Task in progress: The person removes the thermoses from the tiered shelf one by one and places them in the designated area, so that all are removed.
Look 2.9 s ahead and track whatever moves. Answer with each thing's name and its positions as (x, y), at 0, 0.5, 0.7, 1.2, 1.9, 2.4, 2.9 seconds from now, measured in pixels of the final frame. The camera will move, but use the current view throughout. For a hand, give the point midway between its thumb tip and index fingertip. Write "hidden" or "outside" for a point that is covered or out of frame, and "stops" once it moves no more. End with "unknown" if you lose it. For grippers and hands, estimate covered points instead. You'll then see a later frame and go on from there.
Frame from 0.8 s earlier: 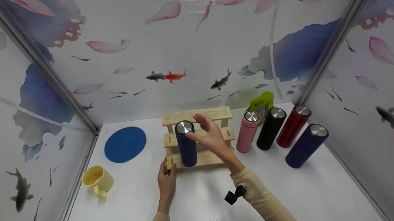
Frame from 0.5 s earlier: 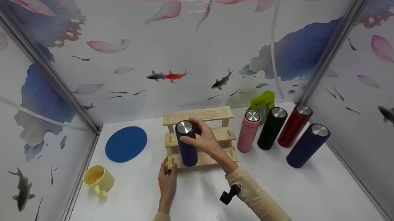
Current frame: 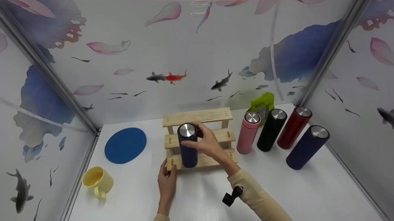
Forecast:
dark blue thermos with steel lid: (188, 146) (198, 145) (207, 145) (226, 141) (245, 140) (261, 141) (273, 145)
right hand: (188, 134) (203, 131) (209, 129) (229, 126) (249, 124) (268, 124) (280, 129)

